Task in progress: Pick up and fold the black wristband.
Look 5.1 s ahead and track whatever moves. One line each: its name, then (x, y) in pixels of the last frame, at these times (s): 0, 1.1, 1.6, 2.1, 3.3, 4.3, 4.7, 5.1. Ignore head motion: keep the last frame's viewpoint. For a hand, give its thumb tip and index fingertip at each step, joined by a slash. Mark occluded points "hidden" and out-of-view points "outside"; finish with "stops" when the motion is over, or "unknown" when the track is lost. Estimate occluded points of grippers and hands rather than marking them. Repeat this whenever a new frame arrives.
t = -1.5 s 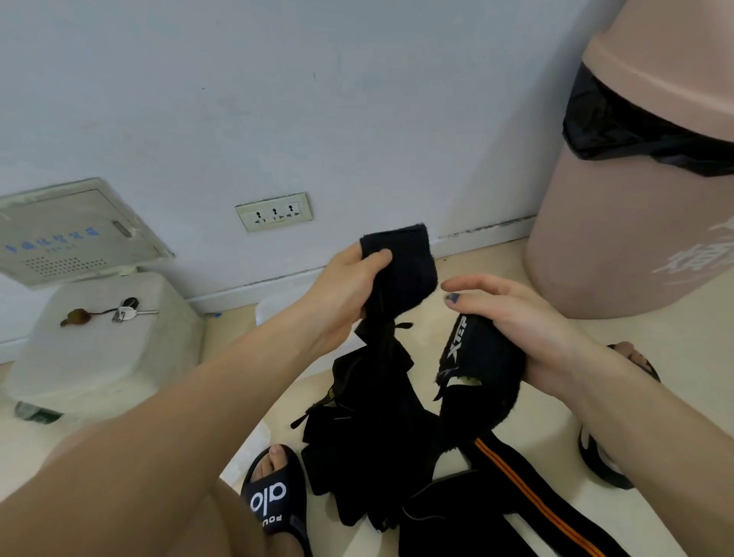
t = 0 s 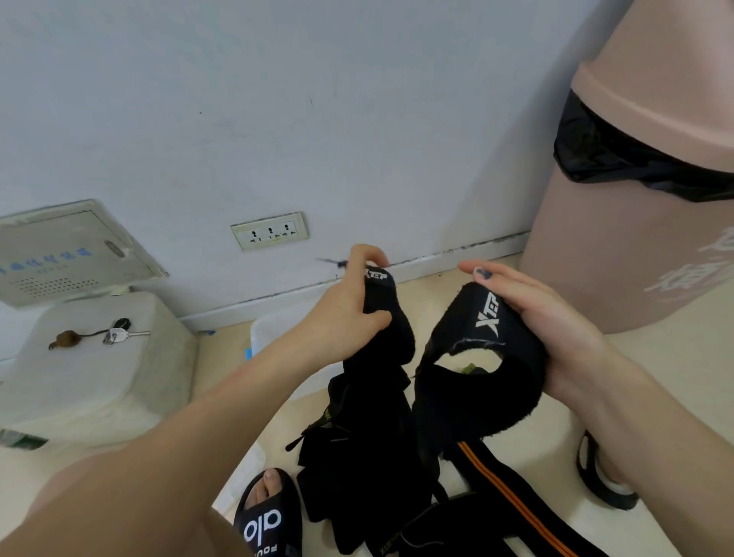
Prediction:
black XTEP wristband bundle: (442, 339) (424, 348) (423, 323) (406, 330) (402, 323) (406, 306) (405, 324) (406, 326)
left hand: (379, 312)/(386, 271) (394, 300)/(419, 294) (369, 268)/(387, 253) (369, 262)/(388, 251) (384, 284)/(395, 251) (376, 258)/(384, 228) (383, 266)/(385, 237) (383, 271)/(386, 238)
right hand: (471, 274)/(452, 266) (418, 301)/(404, 319) (447, 283)/(434, 297) (409, 305)/(405, 329) (410, 305)/(408, 328) (417, 300)/(407, 290) (401, 313)/(391, 298) (401, 318)/(391, 292)

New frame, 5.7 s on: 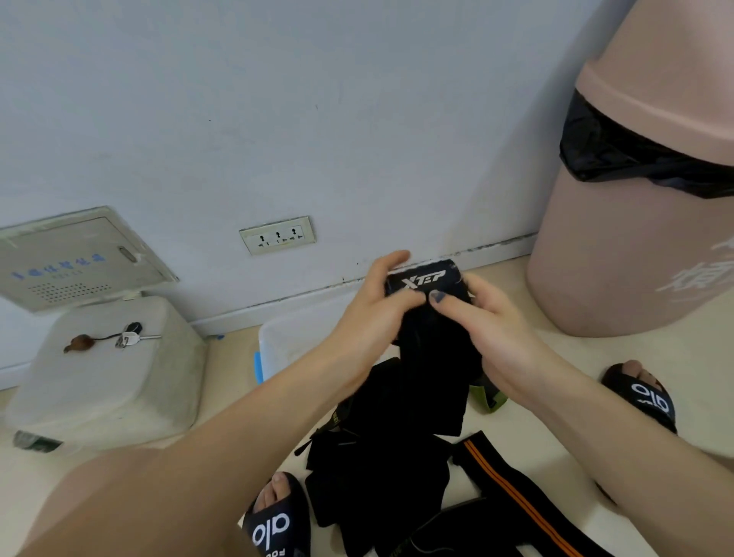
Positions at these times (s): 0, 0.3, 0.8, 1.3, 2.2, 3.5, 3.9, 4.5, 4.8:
black XTEP wristband bundle: (434, 327) (411, 322) (431, 334) (438, 327) (437, 328) (435, 312) (435, 311) (426, 302) (442, 317)
left hand: (417, 294)/(413, 252) (394, 267)/(390, 238) (416, 291)/(419, 256) (427, 308)/(427, 263) (418, 303)/(423, 266) (419, 280)/(424, 294) (412, 262)/(418, 272) (398, 260)/(416, 243) (413, 277)/(443, 279)
right hand: (433, 293)/(422, 281) (424, 304)/(411, 295) (442, 288)/(423, 286) (445, 285)/(425, 284) (440, 301)/(430, 289) (451, 284)/(445, 282) (450, 270)/(435, 270) (474, 258)/(464, 263) (468, 277)/(470, 281)

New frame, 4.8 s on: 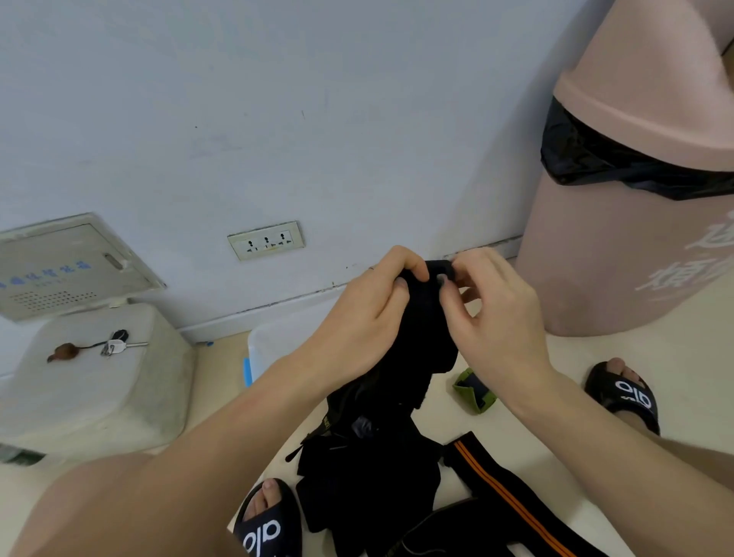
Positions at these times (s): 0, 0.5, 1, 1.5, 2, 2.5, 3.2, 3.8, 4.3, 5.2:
left hand: (397, 279)/(426, 281) (405, 287)/(429, 280) (423, 272)/(417, 266) (420, 270)/(420, 265) (414, 283)/(422, 271) (413, 288)/(423, 279) (408, 282)/(415, 261) (410, 293)/(424, 271) (410, 284)/(411, 263) (406, 273)/(415, 257)
right hand: (451, 279)/(452, 282) (448, 288)/(440, 283) (439, 295)/(424, 277) (439, 279)/(431, 254) (439, 281)/(426, 272) (435, 288)/(427, 273) (440, 279)/(429, 263) (437, 279)/(427, 271) (439, 278)/(426, 268) (429, 288)/(426, 258)

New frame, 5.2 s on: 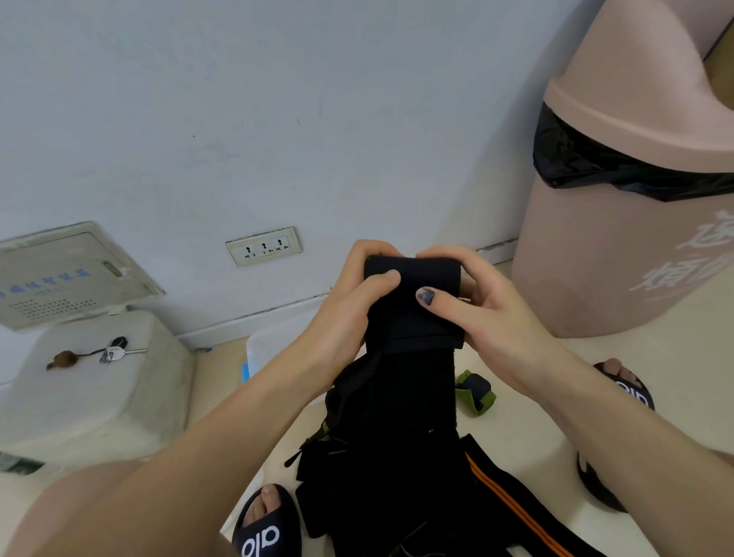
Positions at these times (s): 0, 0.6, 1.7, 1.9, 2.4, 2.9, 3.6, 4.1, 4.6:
black XTEP wristband bundle: (413, 310) (417, 310) (423, 303) (423, 300) (416, 301) (416, 309) (420, 313) (416, 315) (427, 320)
left hand: (398, 275)/(407, 260) (398, 278)/(409, 262) (366, 277)/(379, 291) (375, 266)/(401, 289) (409, 295)/(393, 243) (413, 301)/(421, 264) (410, 280)/(416, 268) (397, 272)/(408, 272) (412, 294)/(412, 279)
right hand: (420, 290)/(417, 260) (424, 291)/(422, 259) (448, 264)/(435, 260) (445, 267)/(435, 261) (432, 282)/(426, 260) (437, 271)/(415, 267) (429, 276)/(414, 265) (416, 295)/(418, 266) (453, 252)/(442, 243)

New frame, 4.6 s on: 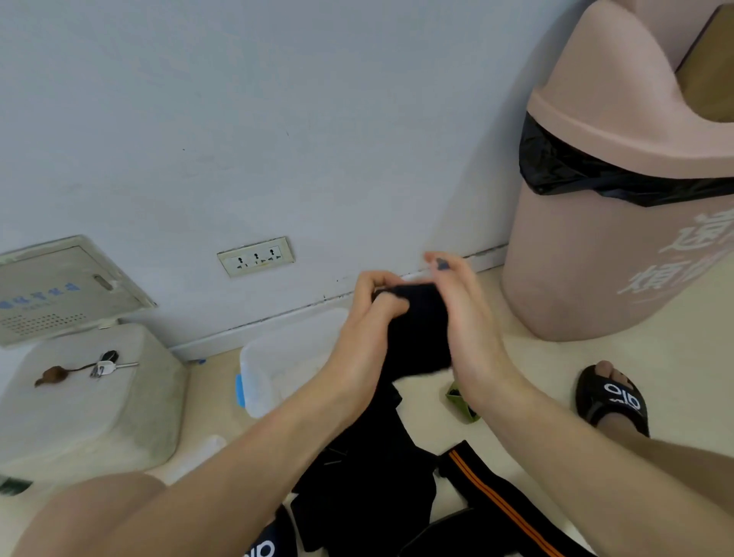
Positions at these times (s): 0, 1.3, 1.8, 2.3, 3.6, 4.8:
black XTEP wristband bundle: (415, 328) (408, 319) (403, 314) (406, 318) (402, 323) (392, 306)
left hand: (399, 302)/(399, 288) (398, 304)/(399, 278) (397, 292)/(396, 277) (402, 314)/(407, 275) (386, 317)/(392, 283) (384, 285)/(378, 269)
right hand: (440, 260)/(429, 252) (408, 281)/(404, 286) (414, 288)/(401, 272) (412, 282)/(394, 283) (405, 286)/(399, 280) (398, 317)/(405, 287)

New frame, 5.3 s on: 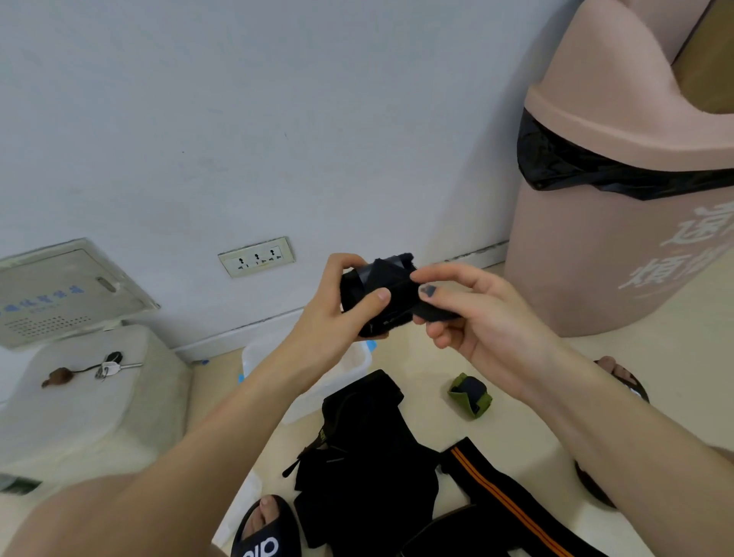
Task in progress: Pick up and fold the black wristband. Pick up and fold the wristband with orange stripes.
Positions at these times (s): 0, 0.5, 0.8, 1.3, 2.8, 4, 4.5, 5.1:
black XTEP wristband bundle: (385, 295) (408, 318) (429, 331) (432, 342) (508, 409) (506, 455) stops
plain black wrap strap: hidden hidden hidden hidden (405, 466) (374, 477) (399, 430) (380, 389)
left hand: (385, 288)/(372, 268) (407, 305)/(410, 297) (406, 307)/(426, 309) (408, 316)/(431, 313) (419, 392)/(422, 400) (367, 481)/(359, 484) (353, 508)/(354, 431) (345, 356)/(370, 361)
right hand: (421, 294)/(411, 280) (431, 297)/(422, 308) (436, 283)/(443, 314) (443, 284)/(445, 292) (498, 426)/(522, 406) (390, 501)/(371, 468) (390, 392)/(396, 418) (384, 349)/(365, 375)

